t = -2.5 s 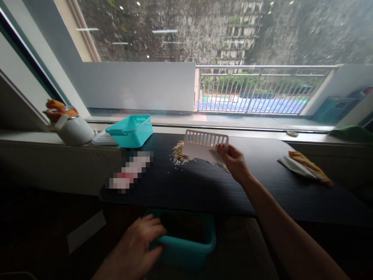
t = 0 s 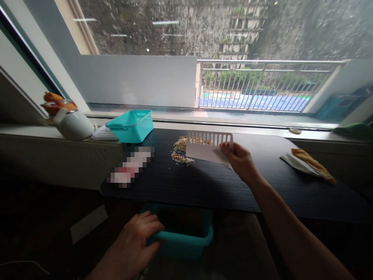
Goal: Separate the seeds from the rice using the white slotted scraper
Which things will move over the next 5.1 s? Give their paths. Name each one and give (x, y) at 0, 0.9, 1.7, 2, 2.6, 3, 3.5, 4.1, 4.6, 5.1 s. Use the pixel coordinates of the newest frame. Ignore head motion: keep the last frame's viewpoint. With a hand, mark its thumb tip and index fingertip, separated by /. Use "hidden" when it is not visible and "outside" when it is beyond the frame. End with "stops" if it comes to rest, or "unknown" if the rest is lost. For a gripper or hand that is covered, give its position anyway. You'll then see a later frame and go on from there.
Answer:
white slotted scraper: (209, 146) (211, 146) (212, 154) (212, 161) (208, 164) (211, 151) (209, 148) (202, 151) (201, 155) (199, 154)
right hand: (220, 146)/(219, 147) (221, 146)/(221, 146) (226, 154)/(224, 154) (228, 163)/(225, 161) (222, 169)/(218, 168) (220, 154)/(218, 154) (219, 148)/(217, 149) (214, 151)/(211, 151) (215, 156)/(213, 155) (213, 155)/(210, 154)

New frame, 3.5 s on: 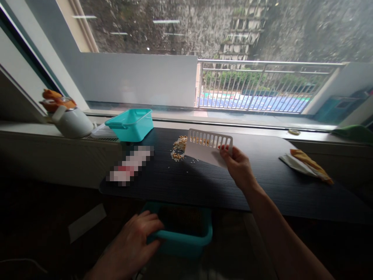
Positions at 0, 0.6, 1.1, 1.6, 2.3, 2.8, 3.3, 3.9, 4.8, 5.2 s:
white slotted scraper: (209, 148) (202, 151) (201, 154) (199, 154) (168, 175) (184, 164) (206, 147) (195, 150) (166, 173) (190, 180)
teal plastic bin: (179, 229) (178, 230) (178, 230) (175, 230) (154, 232) (176, 232) (184, 234) (177, 232) (151, 230) (168, 232)
left hand: (152, 240)/(161, 241) (152, 240)/(160, 242) (153, 240)/(161, 242) (148, 239)/(154, 243) (124, 245)/(131, 247) (150, 239)/(156, 244) (157, 244)/(167, 241) (151, 238)/(156, 243) (118, 243)/(127, 246) (142, 236)/(146, 241)
right hand: (219, 148)/(217, 149) (213, 151)/(211, 151) (215, 155)/(212, 155) (212, 155)/(210, 154) (186, 177)/(182, 179) (196, 168)/(192, 166) (215, 150)/(213, 149) (208, 150)/(204, 151) (183, 173)/(179, 173) (209, 183)/(204, 183)

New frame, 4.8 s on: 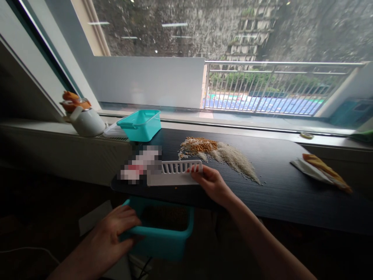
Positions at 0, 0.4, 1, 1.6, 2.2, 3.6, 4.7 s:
white slotted scraper: (175, 173) (199, 181) (198, 146) (197, 146) (194, 149) (177, 179) (215, 145)
teal plastic bin: (159, 228) (175, 231) (191, 235) (190, 234) (186, 233) (164, 228) (186, 233)
left hand: (128, 238)/(137, 242) (151, 233)/(155, 238) (166, 241)/(169, 246) (165, 239)/(171, 243) (163, 236)/(168, 240) (141, 235)/(145, 238) (163, 234)/(166, 240)
right hand: (192, 174)/(188, 174) (218, 185)/(213, 184) (211, 148)/(207, 150) (210, 146)/(210, 152) (211, 150)/(209, 154) (197, 177)/(192, 178) (226, 143)/(224, 145)

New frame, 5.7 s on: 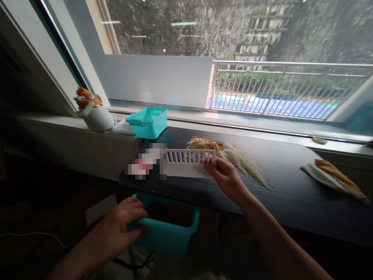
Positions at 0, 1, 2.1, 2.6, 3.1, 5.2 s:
white slotted scraper: (188, 163) (221, 147) (211, 148) (212, 159) (242, 159) (227, 148)
teal plastic bin: (164, 225) (191, 232) (189, 231) (181, 229) (192, 232) hidden
left hand: (141, 227)/(143, 231) (167, 230)/(171, 237) (166, 230)/(168, 236) (160, 226)/(160, 234) (166, 232)/(170, 237) unknown
right hand: (204, 163)/(201, 163) (235, 146)/(232, 145) (226, 148)/(223, 148) (228, 162)/(224, 160) (260, 164)/(254, 162) (241, 150)/(239, 151)

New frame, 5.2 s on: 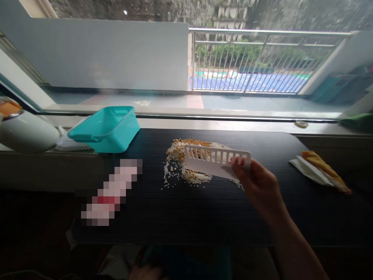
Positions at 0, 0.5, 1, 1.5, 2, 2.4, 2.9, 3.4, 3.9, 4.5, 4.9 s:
white slotted scraper: (216, 162) (236, 171) (238, 178) (233, 174) (232, 177) (235, 189) (231, 232) (245, 173) (239, 175) (243, 195) (247, 202)
teal plastic bin: hidden hidden outside (183, 278) (186, 279) outside outside outside outside outside outside
right hand: (233, 165)/(230, 163) (254, 176)/(249, 175) (258, 186)/(252, 184) (252, 182)/(247, 180) (252, 182)/(246, 178) (263, 196)/(252, 189) (260, 240)/(250, 228) (263, 178)/(256, 174) (259, 181)/(252, 177) (266, 202)/(256, 194) (275, 213)/(264, 202)

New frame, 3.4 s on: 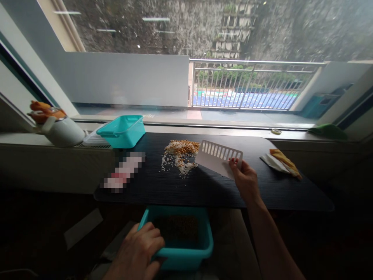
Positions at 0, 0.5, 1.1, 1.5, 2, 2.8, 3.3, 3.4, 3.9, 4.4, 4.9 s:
white slotted scraper: (219, 159) (215, 160) (215, 171) (216, 174) (196, 189) (202, 161) (201, 161) (203, 161) (198, 164) (200, 167) (191, 171)
left hand: (153, 257)/(158, 260) (155, 256)/(160, 261) (157, 255)/(160, 261) (159, 255)/(160, 262) (160, 256)/(159, 262) (155, 253)/(158, 257) (154, 251)/(157, 256) (155, 249)/(158, 254) (157, 247)/(158, 252) (154, 248)/(156, 253) (153, 248)/(156, 251)
right hand: (229, 160)/(228, 161) (226, 161)/(225, 162) (227, 172)/(225, 171) (230, 176)/(229, 175) (210, 191)/(207, 191) (213, 163)/(211, 163) (211, 161)/(209, 161) (213, 161)/(211, 162) (211, 164)/(208, 164) (212, 166)/(210, 167) (204, 172)/(202, 173)

